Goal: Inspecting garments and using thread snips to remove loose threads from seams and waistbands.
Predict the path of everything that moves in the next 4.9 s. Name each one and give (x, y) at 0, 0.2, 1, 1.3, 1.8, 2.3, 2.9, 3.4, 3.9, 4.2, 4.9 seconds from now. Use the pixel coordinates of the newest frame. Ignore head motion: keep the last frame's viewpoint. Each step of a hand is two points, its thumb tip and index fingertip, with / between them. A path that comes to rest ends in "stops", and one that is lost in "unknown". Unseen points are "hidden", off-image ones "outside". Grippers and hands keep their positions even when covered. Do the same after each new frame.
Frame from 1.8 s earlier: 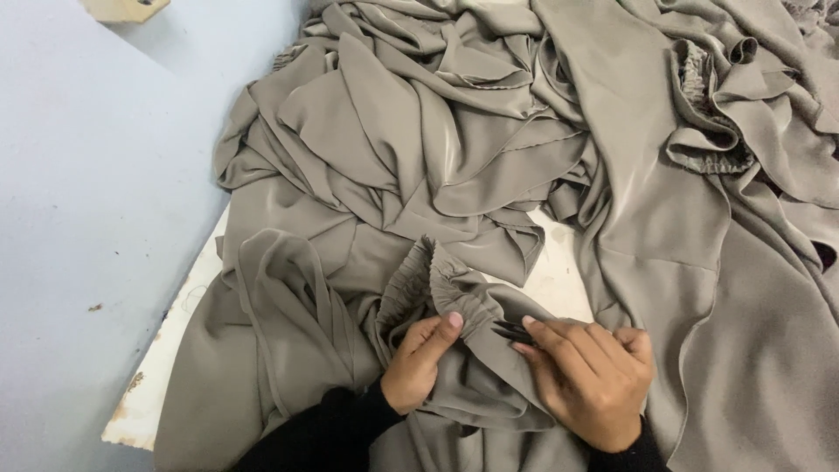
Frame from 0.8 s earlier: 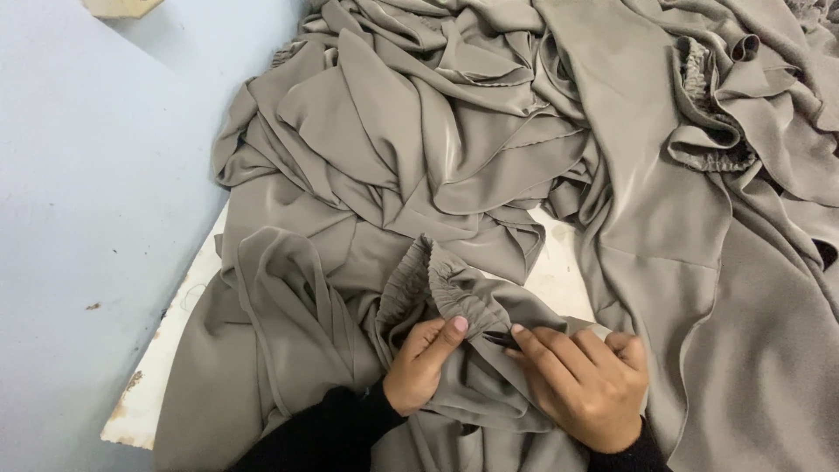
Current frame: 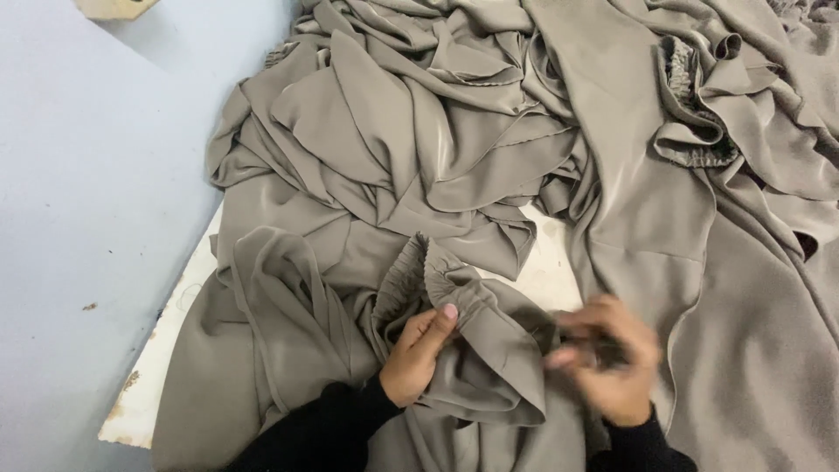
thread snips with teal handle: (600, 350) (516, 357) (655, 226) (671, 242) (609, 313) (595, 356) (491, 415) (502, 415) (517, 333) (501, 298) (534, 342)
taupe garment with elastic waistband: (446, 367) (447, 387) (481, 356) (473, 359) (457, 394) (449, 370) (434, 387) (430, 390) (427, 399) (426, 385) (420, 387)
left hand: (447, 306)/(444, 342) (482, 363)/(474, 313) (464, 315)/(451, 304) (424, 308)/(441, 270) (466, 379)/(467, 329) (405, 258)/(388, 245) (381, 301)/(391, 290) (415, 333)/(371, 270) (411, 378)/(408, 293) (385, 337)/(358, 298) (466, 302)/(464, 287)
right hand: (544, 364)/(561, 326) (487, 342)/(502, 351) (612, 200)/(624, 215) (628, 222)/(639, 239) (562, 324)/(568, 314) (617, 337)/(604, 329) (507, 379)/(501, 385) (521, 386)/(506, 381) (505, 329)/(489, 295) (478, 301)/(476, 284) (488, 326)/(497, 299)

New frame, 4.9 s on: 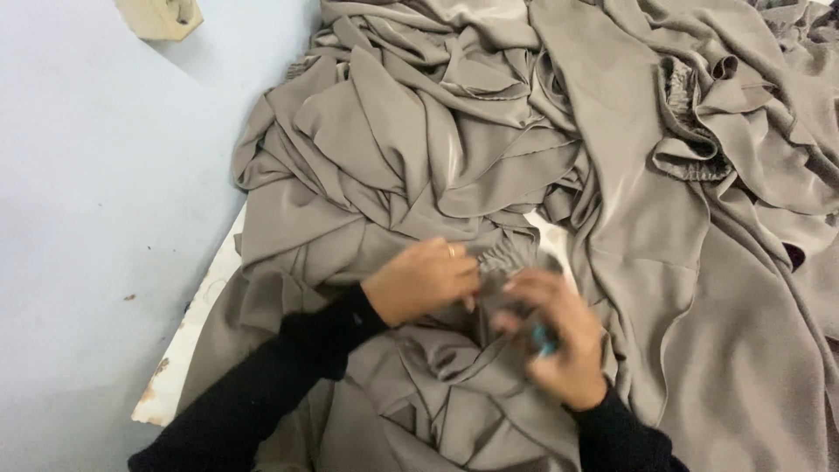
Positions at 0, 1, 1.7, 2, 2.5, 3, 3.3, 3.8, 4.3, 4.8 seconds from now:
thread snips with teal handle: (540, 334) (550, 345) (577, 326) (566, 353) (593, 352) (554, 352) (551, 355) (545, 367) (558, 353) (529, 331)
taupe garment with elastic waistband: (433, 374) (453, 353) (460, 373) (464, 381) (466, 389) (465, 395) (464, 398) (462, 401) (464, 402) (462, 389)
left hand: (476, 298)/(475, 283) (475, 191)/(486, 202) (480, 315)/(480, 312) (503, 337)/(486, 300) (501, 348)/(509, 326) (506, 361)/(515, 340) (501, 363)/(508, 336) (501, 369)/(506, 339) (501, 368)/(504, 333) (469, 350)/(471, 339)
right hand: (498, 318)/(506, 294) (508, 326)/(516, 340) (540, 307)/(559, 335) (527, 326)/(540, 349) (569, 360)/(588, 327) (542, 350)/(548, 353) (537, 350)/(550, 341) (530, 364)/(541, 346) (540, 348)/(548, 353) (521, 334)/(496, 318)

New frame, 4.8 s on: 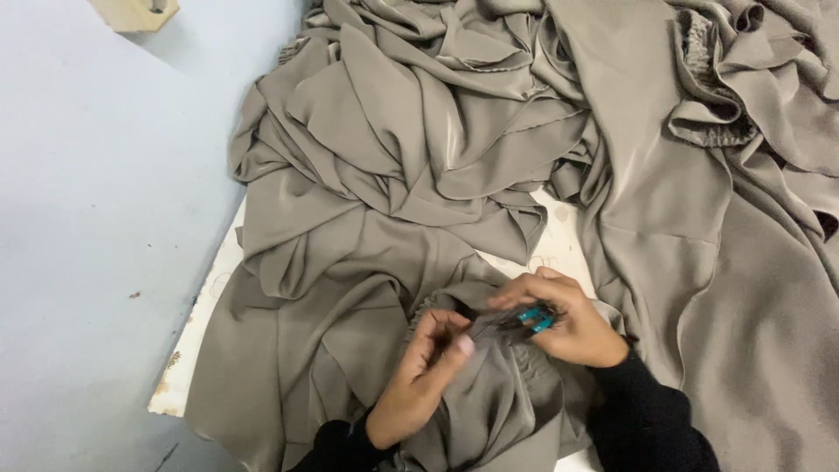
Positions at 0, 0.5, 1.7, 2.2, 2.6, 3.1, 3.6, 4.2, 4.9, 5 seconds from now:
thread snips with teal handle: (527, 319) (579, 310) (554, 351) (549, 350) (581, 356) (553, 362) (573, 339) (589, 265) (564, 282) (568, 298)
taupe garment with elastic waistband: (459, 380) (465, 386) (439, 353) (440, 354) (443, 354) (439, 360) (435, 351) (459, 349) (463, 367) (462, 366)
left hand: (464, 341)/(468, 328) (493, 363)/(497, 367) (493, 368)/(474, 396) (490, 371)/(494, 398) (503, 379)/(522, 392) (482, 361)/(511, 357) (482, 362)/(513, 357) (482, 376)/(486, 362) (500, 337)/(507, 329) (500, 338)/(508, 322)
right hand: (519, 322)/(492, 306) (535, 306)/(574, 326) (544, 341)/(558, 345) (537, 343)/(557, 349) (544, 340)/(539, 342) (534, 357)/(550, 352) (540, 357)/(552, 312) (545, 262)/(550, 256) (542, 281)/(535, 261) (524, 295)/(527, 264)

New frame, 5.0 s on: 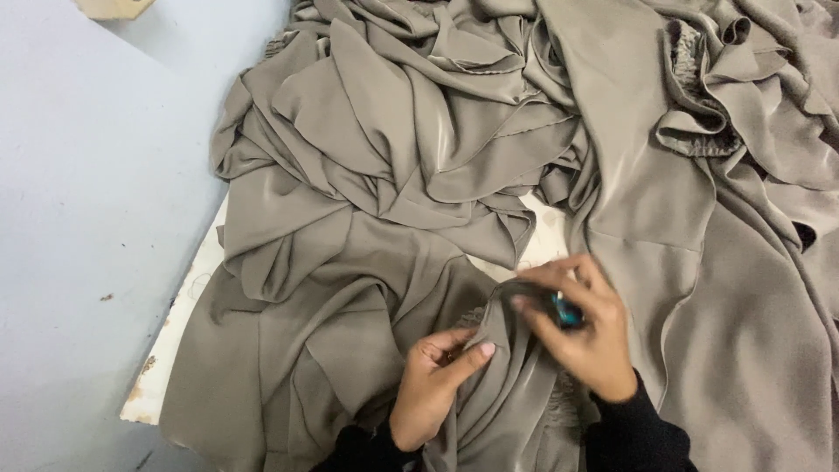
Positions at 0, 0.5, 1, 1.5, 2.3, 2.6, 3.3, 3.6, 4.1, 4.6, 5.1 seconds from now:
thread snips with teal handle: (560, 308) (541, 334) (531, 360) (555, 425) (520, 370) (504, 377) (529, 348) (548, 327) (660, 64) hidden hidden
taupe garment with elastic waistband: (452, 374) (444, 365) (446, 367) (439, 367) (438, 374) (436, 376) (442, 374) (438, 380) (464, 285) (438, 341) (438, 351)
left hand: (490, 346)/(499, 330) (496, 360)/(505, 351) (493, 367)/(501, 352) (467, 354)/(476, 334) (475, 355)/(478, 346) (471, 353)/(475, 343) (478, 372)/(479, 375) (471, 373)/(472, 379) outside (433, 230)/(433, 219) (455, 277)/(426, 266)
right hand: (516, 304)/(520, 273) (519, 336)/(538, 323) (508, 367)/(530, 349) (519, 456)/(520, 396) (504, 374)/(545, 362) (487, 380)/(527, 371) (506, 355)/(495, 313) (518, 329)/(494, 279) (599, 54)/(649, 66) (572, 302)/(550, 309) (544, 364)/(534, 351)

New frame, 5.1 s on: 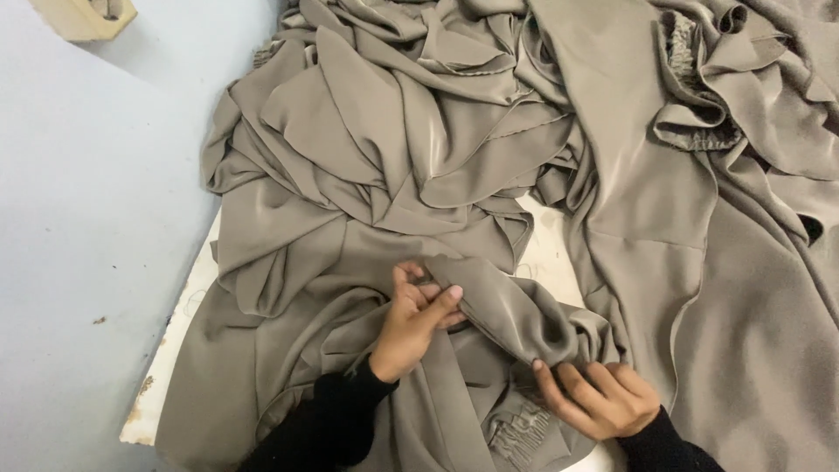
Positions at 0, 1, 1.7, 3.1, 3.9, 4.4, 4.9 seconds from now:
thread snips with teal handle: hidden (497, 362) (517, 347) (512, 342) (499, 337) (487, 350) (531, 337)
taupe garment with elastic waistband: (439, 367) (440, 376) (433, 381) stops
left hand: (454, 289)/(424, 279) (473, 323)/(459, 265) (468, 321)/(459, 269) (472, 333)/(465, 278) (470, 330)/(463, 270) (474, 336)/(461, 272) (467, 325)/(455, 267)
right hand: (548, 377)/(537, 364) (505, 339)/(489, 319) (482, 355)/(504, 324) (490, 348)/(513, 321) (499, 342)/(508, 328) (501, 336)/(487, 319) (519, 338)/(537, 325)

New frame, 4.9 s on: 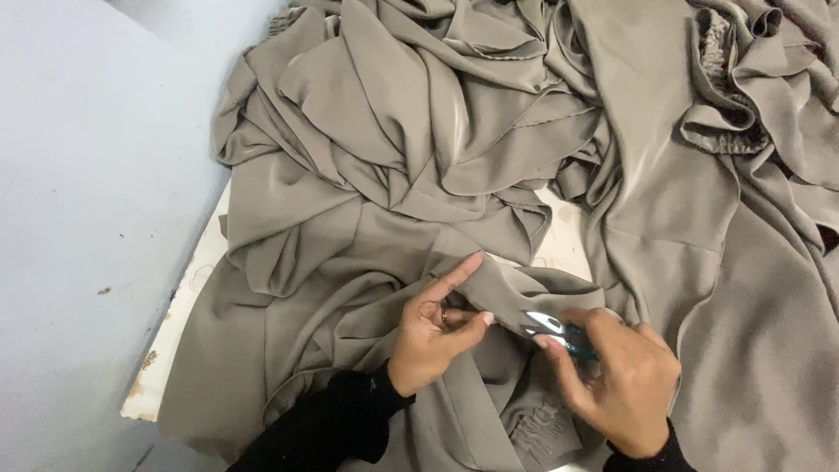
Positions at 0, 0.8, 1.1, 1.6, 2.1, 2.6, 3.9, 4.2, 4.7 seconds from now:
thread snips with teal handle: (557, 333) (528, 361) (551, 363) (535, 389) (507, 328) (496, 330) (574, 330) (602, 315) (518, 311)
left hand: (490, 318)/(479, 257) (490, 328)/(417, 235) (492, 319)/(419, 233) (493, 330)/(411, 243) (495, 336)/(414, 239) (494, 338)/(417, 238) (498, 328)/(488, 308) (490, 327)/(455, 317) (492, 321)/(451, 319)
right hand: (546, 334)/(563, 321) (545, 347)/(530, 323) (529, 358)/(529, 329) (514, 375)/(485, 377) (519, 335)/(520, 316) (510, 335)/(512, 318) (551, 310)/(559, 287) (585, 287)/(580, 292) (510, 313)/(519, 304)

